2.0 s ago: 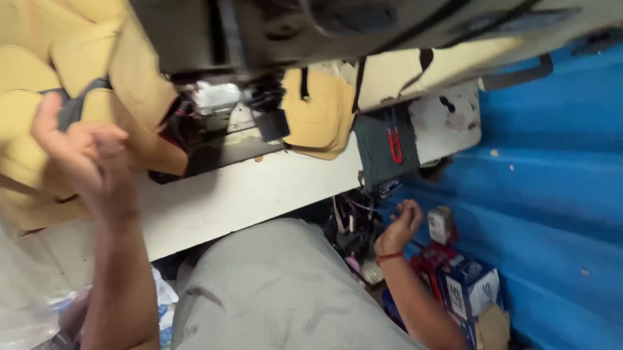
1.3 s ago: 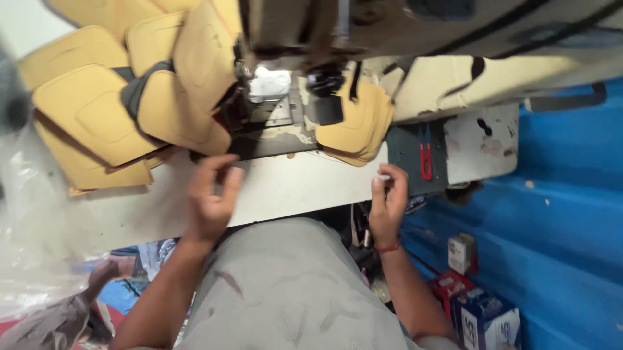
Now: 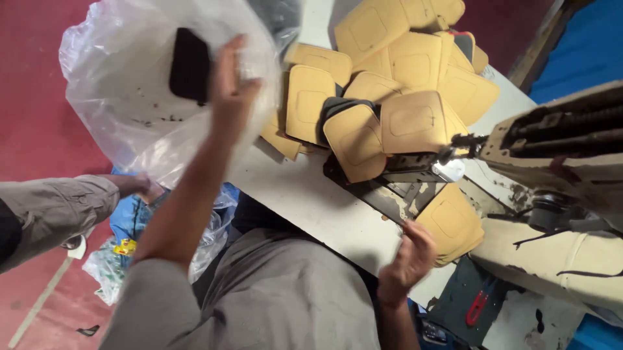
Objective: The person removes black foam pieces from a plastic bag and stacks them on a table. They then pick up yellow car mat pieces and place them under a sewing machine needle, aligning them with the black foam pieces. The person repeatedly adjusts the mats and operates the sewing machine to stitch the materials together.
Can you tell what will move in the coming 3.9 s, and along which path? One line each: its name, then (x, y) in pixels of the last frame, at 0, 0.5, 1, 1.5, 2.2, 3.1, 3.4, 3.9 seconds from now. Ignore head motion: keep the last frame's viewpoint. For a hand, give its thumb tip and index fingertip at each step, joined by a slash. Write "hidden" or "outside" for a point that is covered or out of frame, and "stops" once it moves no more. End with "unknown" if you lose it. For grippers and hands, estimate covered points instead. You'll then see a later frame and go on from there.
clear plastic bag: (165, 92) (177, 103) (213, 75) (216, 72) (207, 73) (205, 63) (191, 79) (195, 75)
stack of black foam pieces: (190, 66) (190, 66) (190, 66) (185, 53) (175, 57) (209, 42) hidden hidden
left hand: (261, 85)/(248, 39) (273, 110)/(285, 99) (179, 12)/outside (196, 33)/(195, 1) (173, 28)/(169, 12) (169, 6)/outside (183, 2)/outside (242, 49)/outside
right hand: (407, 241)/(412, 227) (311, 110)/(331, 70) (345, 75)/(358, 49) (341, 73)/(350, 61) (346, 77)/(358, 59) (338, 49)/(349, 35) (334, 105)/(335, 79) (296, 153)/(289, 136)

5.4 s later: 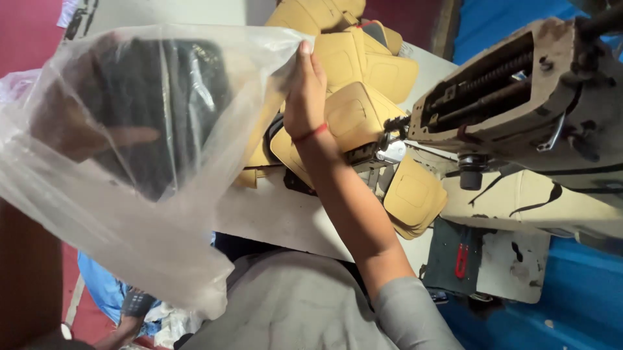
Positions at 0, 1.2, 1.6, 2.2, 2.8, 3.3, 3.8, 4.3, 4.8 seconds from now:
clear plastic bag: (146, 156) (164, 198) (131, 249) stops
stack of black foam pieces: (156, 112) (21, 143) (259, 220) (375, 236) (397, 248) (392, 239) (383, 241) (390, 244) (377, 252)
left hand: (96, 122)/(65, 31) (4, 135)/outside (247, 256)/(200, 174) (346, 253)/(367, 198) (383, 256)/(387, 201) (388, 256)/(386, 214) (380, 251)/(375, 211) (383, 259)/(380, 209) (369, 255)/(365, 206)
right hand: (308, 44)/(292, 36) (226, 167)/(224, 150) (312, 246)/(302, 228) outside (421, 267)/(426, 245) (403, 248)/(422, 231) (424, 305)/(425, 303) (406, 283)/(429, 237) (401, 279)/(398, 227)

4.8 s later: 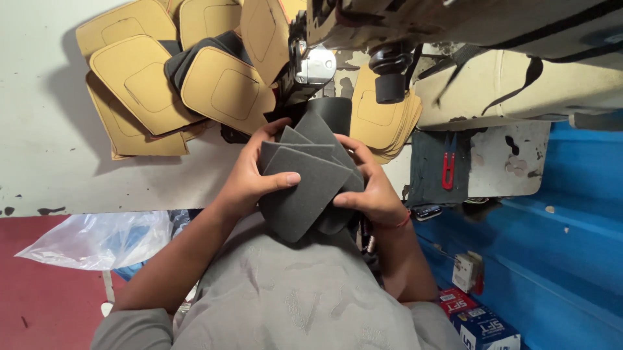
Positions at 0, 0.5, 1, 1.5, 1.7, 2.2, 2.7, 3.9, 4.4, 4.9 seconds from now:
stack of black foam pieces: (310, 175) (308, 199) (300, 168) (309, 163) (304, 161) (311, 166) (309, 176) (342, 172) (355, 194) (308, 187)
left hand: (296, 181)/(289, 124) (291, 206)/(304, 138) (290, 169)/(277, 127) (277, 148)/(281, 123) (269, 144)/(277, 124) (273, 152)/(281, 129) (276, 160)/(298, 137) (300, 198)/(309, 161) (297, 173)/(300, 139) (275, 171)/(282, 141)
right hand: (337, 199)/(332, 138) (367, 135)/(372, 114) (430, 172)/(445, 145) (342, 183)/(342, 176) (384, 185)/(388, 178) (316, 190)/(350, 150) (310, 202)/(312, 177) (362, 174)/(359, 148) (379, 195)/(388, 141) (322, 178)/(338, 142)

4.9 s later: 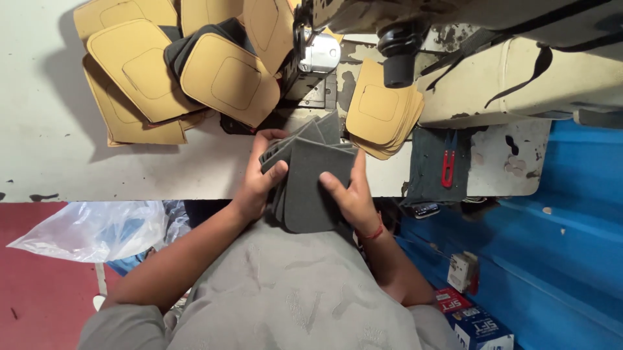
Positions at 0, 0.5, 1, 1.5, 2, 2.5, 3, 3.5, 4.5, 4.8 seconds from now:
stack of black foam pieces: (311, 180) (342, 147) (301, 139) (302, 143) (280, 147) stops
single black foam piece: hidden hidden hidden (295, 161) (305, 171) (302, 151) (291, 141) hidden hidden hidden
yellow mat piece: (380, 105) (380, 105) (380, 105) (380, 105) (384, 99) (388, 95) (392, 118) (282, 135) (268, 120) (265, 107)
left hand: (279, 163)/(285, 134) (312, 192)/(299, 137) (302, 155)/(274, 107) (292, 165)/(274, 125) (299, 178)/(299, 161) (298, 148)/(305, 135) (284, 136)/(289, 121) (252, 124)/(280, 112) (260, 113)/(266, 99) (261, 99)/(265, 84)
right hand: (324, 172)/(341, 137) (328, 176)/(367, 148) (307, 166)/(333, 122) (299, 167)/(318, 138) (368, 107)/(401, 91) (381, 109)/(410, 81) (416, 132)/(403, 127) (321, 151)/(331, 143) (381, 308)/(379, 298) (316, 143)/(314, 126)

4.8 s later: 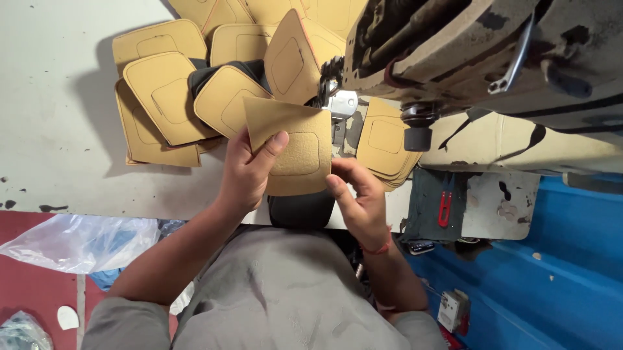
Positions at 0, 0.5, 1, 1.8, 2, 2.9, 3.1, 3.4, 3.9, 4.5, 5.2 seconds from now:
yellow mat piece: (290, 149) (288, 132) (289, 122) (285, 123) (288, 117) (288, 57) (280, 58) (267, 68) (265, 65) (271, 108) (276, 79)
left hand: (282, 136)/(286, 122) (281, 117)/(285, 103) (279, 101)/(286, 88) (277, 155)/(285, 140) (280, 149)/(289, 120) (291, 85)/(291, 77) (290, 84)/(288, 77) (281, 91)/(282, 86) (281, 84)/(275, 52) (277, 115)/(279, 109) (281, 87)/(290, 87)
right hand: (329, 179)/(328, 163) (346, 167)/(343, 157) (529, 175)/(563, 168) (318, 177)/(310, 175) (320, 169)/(311, 168) (305, 170)/(295, 172) (301, 181)/(295, 182) (298, 185)/(294, 184) stops

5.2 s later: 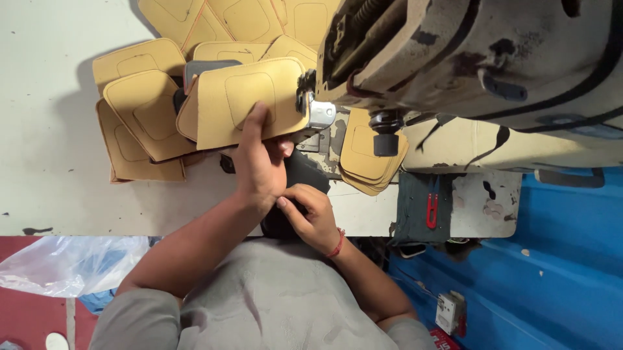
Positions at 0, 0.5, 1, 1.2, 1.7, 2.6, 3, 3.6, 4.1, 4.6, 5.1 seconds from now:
yellow mat piece: (251, 101) (254, 119) (261, 118) (261, 119) (267, 136) (267, 103) (266, 69) (269, 50) (269, 88) stops
stitched yellow mat with dark backing: (209, 76) (209, 76) (209, 76) (209, 76) (209, 76) (209, 76) (212, 83) (215, 90) (217, 95) (223, 81) (223, 81)
left hand: (258, 108)/(268, 107) (260, 132)/(285, 133) (273, 138)/(297, 145) (297, 195)/(302, 185) (247, 133)/(234, 106) (271, 129)/(255, 94) (272, 90)/(252, 53) (270, 72)/(253, 33) (216, 127)/(208, 82) (222, 151)/(220, 131) (289, 193)/(272, 155)

